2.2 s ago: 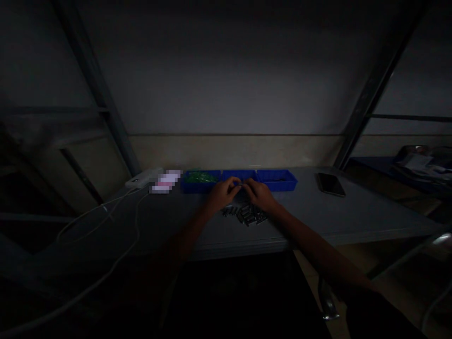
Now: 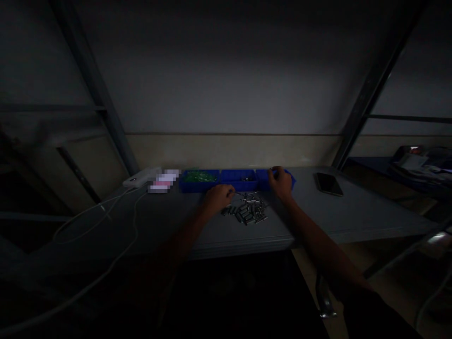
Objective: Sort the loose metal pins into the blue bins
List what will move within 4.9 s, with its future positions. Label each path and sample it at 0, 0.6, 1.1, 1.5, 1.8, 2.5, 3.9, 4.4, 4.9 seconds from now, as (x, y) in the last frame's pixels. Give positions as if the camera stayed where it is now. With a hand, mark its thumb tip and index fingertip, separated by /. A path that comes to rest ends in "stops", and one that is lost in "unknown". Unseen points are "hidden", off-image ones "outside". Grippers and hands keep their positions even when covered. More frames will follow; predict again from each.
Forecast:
small metal pin: hidden hidden hidden (238, 189) (241, 185) (250, 179) (242, 184) (242, 182) hidden
left hand: (234, 195)/(235, 195) (230, 198)/(231, 197) (234, 192)/(235, 192) (234, 191)/(236, 192) (236, 186)/(237, 186) (238, 191)/(238, 192) (237, 183)/(237, 185) (238, 184)/(238, 188) (239, 197)/(242, 196)
right hand: (268, 170)/(270, 171) (262, 174)/(262, 173) (244, 185)/(244, 179) (241, 191)/(240, 190) (243, 186)/(243, 188) (255, 176)/(255, 182) (244, 185)/(243, 188) (244, 184)/(244, 189) (273, 171)/(275, 178)

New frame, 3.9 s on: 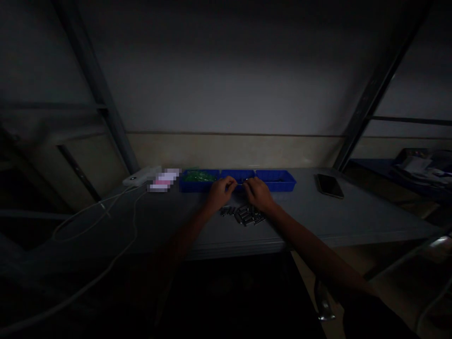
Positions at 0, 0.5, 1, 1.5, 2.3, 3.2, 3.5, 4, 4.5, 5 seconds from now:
left hand: (236, 183)/(236, 185) (237, 184)/(238, 188) (238, 197)/(241, 196) (240, 185)/(241, 184) (237, 184)/(236, 185) (238, 183)/(237, 186) (238, 183)/(238, 185) (239, 186)/(237, 193) (239, 195)/(245, 194) (239, 196)/(241, 197)
right hand: (243, 185)/(243, 188) (244, 184)/(244, 189) (273, 171)/(274, 179) (243, 187)/(241, 184) (246, 184)/(245, 186) (246, 184)/(246, 189) (245, 185)/(243, 185) (246, 183)/(249, 192) (273, 173)/(273, 180) (248, 184)/(250, 189)

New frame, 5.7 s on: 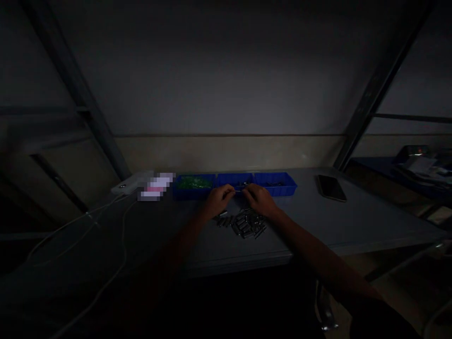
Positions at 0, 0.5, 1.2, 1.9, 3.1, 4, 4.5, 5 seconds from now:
small metal pin: hidden hidden hidden (247, 196) (252, 187) (248, 194) stops
left hand: (235, 192)/(235, 193) (235, 190)/(235, 196) (243, 205)/(242, 205) (244, 199)/(246, 199) (243, 198)/(243, 199) (241, 206)/(242, 207) (240, 197)/(241, 200) (244, 194)/(244, 195)
right hand: (244, 191)/(245, 196) (244, 194)/(244, 196) (271, 177)/(272, 183) (250, 199)/(248, 198) (257, 188)/(258, 196) (254, 198)/(254, 196) (252, 202)/(251, 198) (254, 197)/(253, 196)

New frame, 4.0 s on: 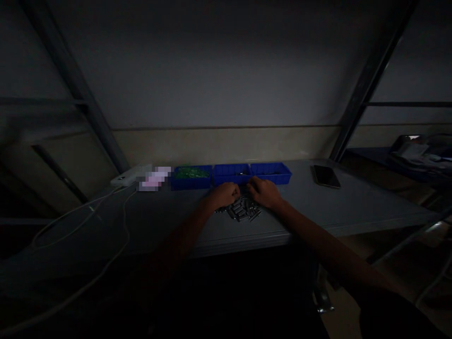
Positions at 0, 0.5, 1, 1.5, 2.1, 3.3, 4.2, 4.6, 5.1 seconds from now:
left hand: (236, 195)/(238, 196) (235, 185)/(237, 189) (238, 182)/(238, 184) (240, 181)/(240, 183) (240, 196)/(239, 197) (237, 181)/(236, 190) (241, 182)/(241, 182) (239, 190)/(236, 194) (238, 198)/(235, 197)
right hand: (248, 186)/(249, 185) (247, 189)/(246, 187) (248, 185)/(248, 185) (246, 185)/(247, 188) (268, 169)/(269, 174) (245, 188)/(244, 187) (247, 184)/(246, 185) (249, 181)/(250, 185) (273, 164)/(274, 172)

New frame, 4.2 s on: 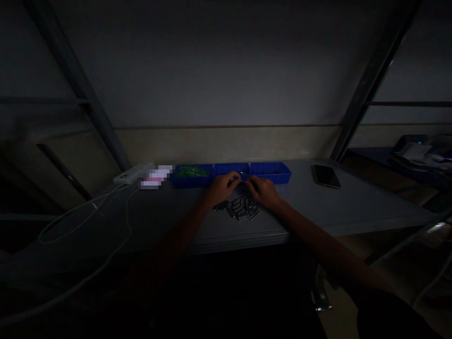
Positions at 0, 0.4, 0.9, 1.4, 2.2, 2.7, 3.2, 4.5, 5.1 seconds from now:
left hand: (240, 181)/(241, 182) (239, 189)/(236, 193) (238, 197)/(235, 196) (231, 195)/(232, 196) (239, 183)/(239, 183) (239, 181)/(240, 180) (242, 193)/(243, 192) (235, 188)/(237, 190) (240, 180)/(239, 183)
right hand: (247, 183)/(246, 184) (249, 181)/(250, 184) (273, 164)/(274, 172) (244, 185)/(247, 186) (246, 184)/(247, 184) (246, 183)/(247, 185) (268, 166)/(269, 175) (247, 188)/(247, 188) (247, 184)/(248, 182)

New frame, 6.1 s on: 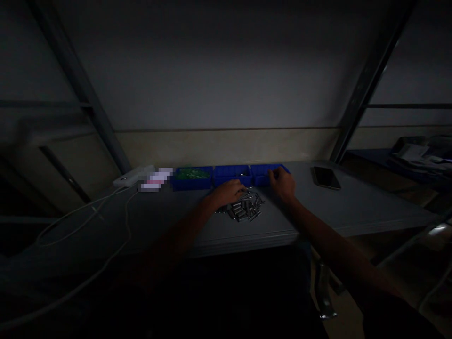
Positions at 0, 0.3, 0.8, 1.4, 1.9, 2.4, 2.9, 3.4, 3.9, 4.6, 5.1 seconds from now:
left hand: (242, 193)/(246, 192) (239, 193)/(240, 195) (239, 183)/(242, 187) (243, 182)/(244, 183) (243, 181)/(243, 184) (241, 180)/(242, 184) (247, 190)/(244, 191) (239, 193)/(241, 195) (242, 185)/(246, 186) stops
right hand: (269, 170)/(272, 175) (253, 180)/(256, 183) (249, 187)/(248, 187) (251, 184)/(250, 186) (250, 183)/(250, 184) (249, 183)/(249, 182) (266, 171)/(267, 178) (251, 181)/(254, 183) (250, 187)/(248, 188) stops

